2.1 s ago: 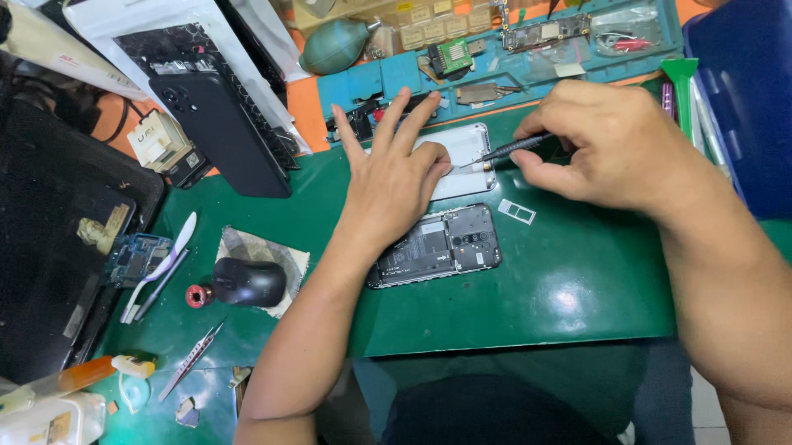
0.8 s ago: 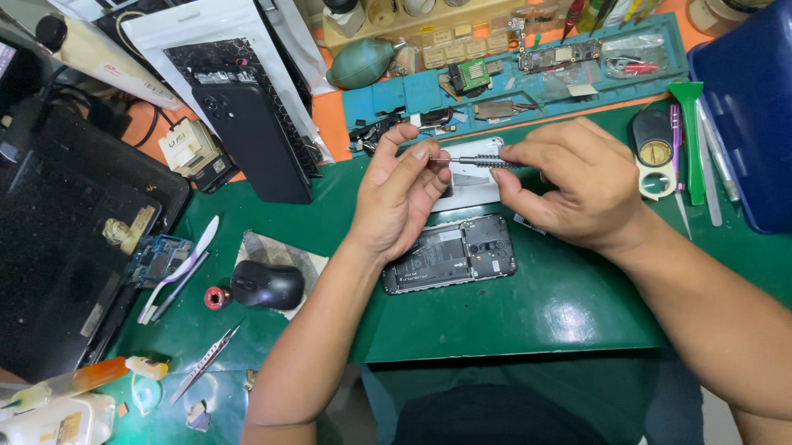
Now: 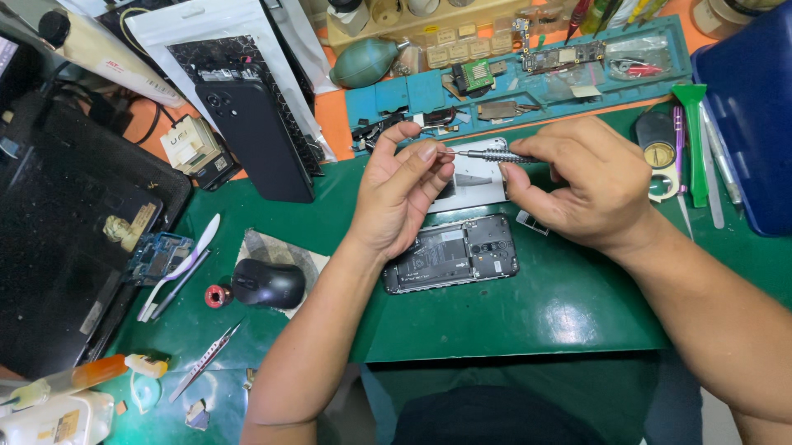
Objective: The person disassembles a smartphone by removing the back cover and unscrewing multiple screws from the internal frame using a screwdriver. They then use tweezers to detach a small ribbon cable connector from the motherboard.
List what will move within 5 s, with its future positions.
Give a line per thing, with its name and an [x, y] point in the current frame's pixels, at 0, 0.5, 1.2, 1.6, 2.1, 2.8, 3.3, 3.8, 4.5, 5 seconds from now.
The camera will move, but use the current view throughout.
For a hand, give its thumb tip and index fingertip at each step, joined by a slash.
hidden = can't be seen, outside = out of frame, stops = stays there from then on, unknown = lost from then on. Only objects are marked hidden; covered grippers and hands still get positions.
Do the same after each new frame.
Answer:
precision screwdriver with silver and black handle: [500, 155] [530, 155] [518, 256] [517, 255] [502, 232] hidden hidden hidden [538, 150] [517, 156]
left hand: [429, 154]/[416, 135] [465, 182]/[431, 129] [502, 257]/[484, 144] [501, 256]/[480, 144] [500, 258]/[479, 143] [498, 258]/[480, 146] [503, 258]/[482, 145] [504, 260]/[484, 146] [471, 164]/[461, 170] [429, 150]/[438, 145]
right hand: [506, 161]/[518, 148] [534, 156]/[541, 147] [531, 258]/[564, 257] [527, 257]/[568, 259] [515, 232]/[555, 235] [520, 225]/[515, 216] [532, 221]/[526, 215] [515, 229]/[527, 219] [539, 158]/[550, 144] [519, 160]/[526, 143]

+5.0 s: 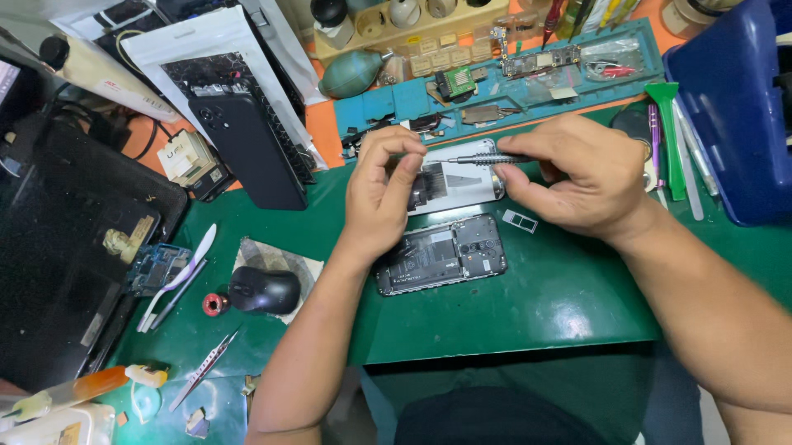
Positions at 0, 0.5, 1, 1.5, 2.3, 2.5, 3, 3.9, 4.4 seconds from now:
precision screwdriver with silver and black handle: [495, 158] [486, 154] [488, 158] [489, 159] [504, 227] [497, 227] [493, 224] [498, 211] [497, 214]
left hand: [411, 156]/[421, 151] [414, 153]/[426, 156] [417, 156]/[429, 161] [426, 162]/[431, 167] [460, 222]/[454, 153] [459, 224]/[455, 152] [464, 241]/[470, 216] [477, 222]/[473, 222] [478, 223]/[467, 224]
right hand: [498, 163]/[503, 146] [495, 160]/[501, 146] [500, 164]/[504, 152] [501, 163]/[504, 153] [526, 230]/[543, 227] [516, 232]/[539, 230] [516, 228]/[543, 225] [511, 216]/[515, 198] [513, 224]/[514, 206]

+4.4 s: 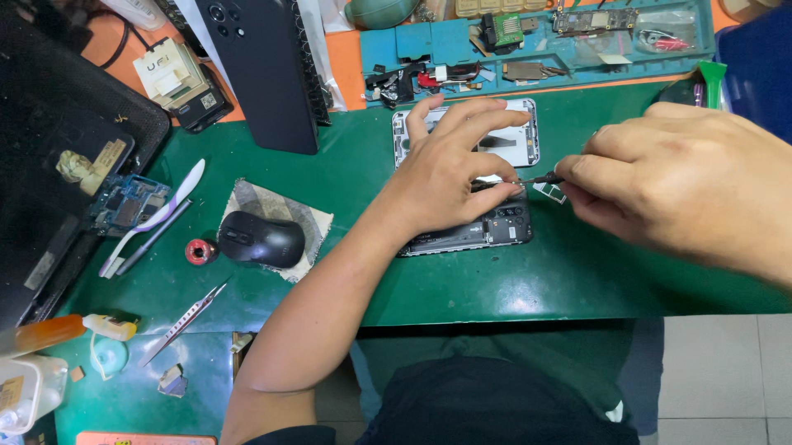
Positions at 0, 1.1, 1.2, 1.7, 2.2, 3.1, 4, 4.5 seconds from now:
left hand: [521, 188]/[509, 187] [499, 199]/[514, 169] [501, 198]/[512, 169] [499, 199]/[513, 168] [500, 199]/[510, 165] [502, 192]/[510, 160] [497, 187]/[508, 155] [498, 183]/[507, 154]
right hand: [569, 190]/[572, 171] [566, 198]/[599, 197] [563, 201]/[600, 197] [562, 201]/[592, 203] [568, 201]/[544, 187] [585, 196]/[559, 186] [581, 186]/[568, 183] [584, 176]/[561, 166]

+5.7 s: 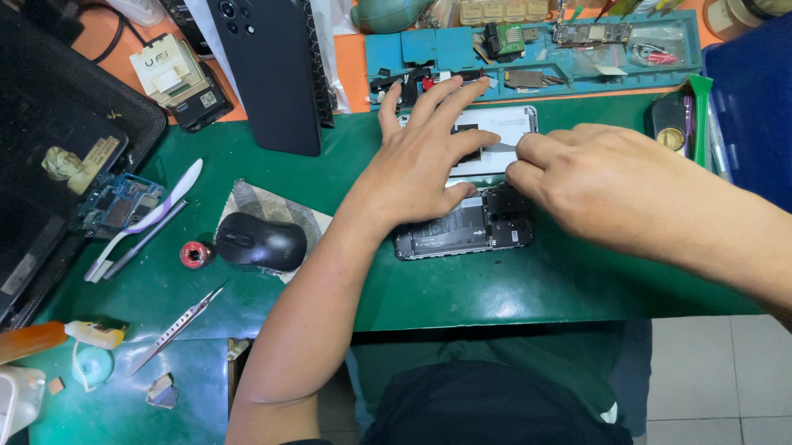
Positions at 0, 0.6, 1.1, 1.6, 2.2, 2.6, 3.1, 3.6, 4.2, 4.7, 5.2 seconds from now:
precision screwdriver with silver and black handle: hidden hidden hidden hidden hidden [599, 80] [595, 92] [551, 122] [565, 117] [549, 122] [549, 123]
left hand: [466, 196]/[492, 147] [466, 196]/[493, 145] [468, 194]/[492, 148] [465, 195]/[488, 151] [458, 133]/[474, 123] [477, 133]/[482, 132] [506, 135]/[494, 136] [461, 96]/[462, 92] [475, 103]/[461, 57] [471, 98]/[461, 59] [474, 103]/[463, 58]
right hand: [548, 184]/[543, 184] [534, 199]/[525, 197] [545, 192]/[546, 188] [514, 194]/[510, 149] [556, 176]/[534, 177] [604, 81]/[621, 66] [596, 94]/[615, 80] [560, 124]/[578, 113] [571, 120]/[590, 111] [563, 129]/[575, 116] [563, 131]/[572, 115]

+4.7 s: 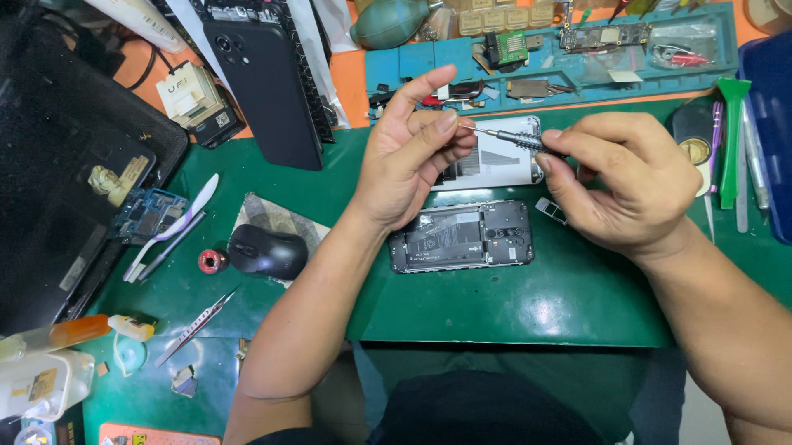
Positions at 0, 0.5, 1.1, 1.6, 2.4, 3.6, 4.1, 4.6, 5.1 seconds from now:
precision screwdriver with silver and black handle: [530, 142] [530, 143] [541, 146] [542, 242] [528, 242] hidden hidden [608, 121] [632, 100]
left hand: [450, 118]/[447, 75] [453, 124]/[447, 75] [477, 142]/[460, 79] [512, 254]/[525, 123] [513, 256]/[522, 124] [518, 249]/[527, 130] [519, 249]/[525, 130] [490, 152]/[488, 141] [526, 144]/[515, 144]
right hand: [545, 149]/[555, 136] [545, 152]/[553, 135] [556, 144]/[559, 135] [564, 257]/[565, 240] [559, 251]/[577, 257] [589, 239]/[569, 233] [582, 245]/[569, 250] [606, 120]/[620, 113] [641, 99]/[659, 88]

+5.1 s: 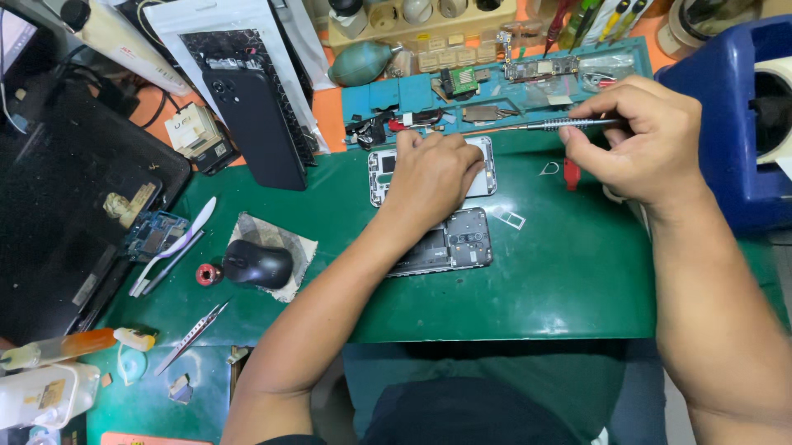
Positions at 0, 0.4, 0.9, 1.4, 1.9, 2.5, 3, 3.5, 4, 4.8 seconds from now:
precision screwdriver with silver and black handle: [559, 124] [546, 146] [495, 161] [495, 165] [493, 167] [510, 203] [491, 259] [492, 258] [503, 235] [500, 237]
left hand: [481, 164]/[473, 165] [424, 146]/[415, 140] [435, 155]/[438, 130] [434, 156]/[439, 132] [435, 157]/[443, 131] [449, 171]/[459, 124] [471, 264]/[488, 151] [473, 261]/[486, 149] [484, 251]/[478, 242] [487, 246]/[478, 241]
right hand: [567, 123]/[578, 113] [537, 149]/[551, 139] [506, 168]/[510, 158] [505, 170]/[509, 160] [508, 173]/[505, 175] [525, 211]/[521, 198] [509, 264]/[517, 261] [513, 260]/[523, 260] [517, 257]/[516, 242] [516, 257]/[511, 243]

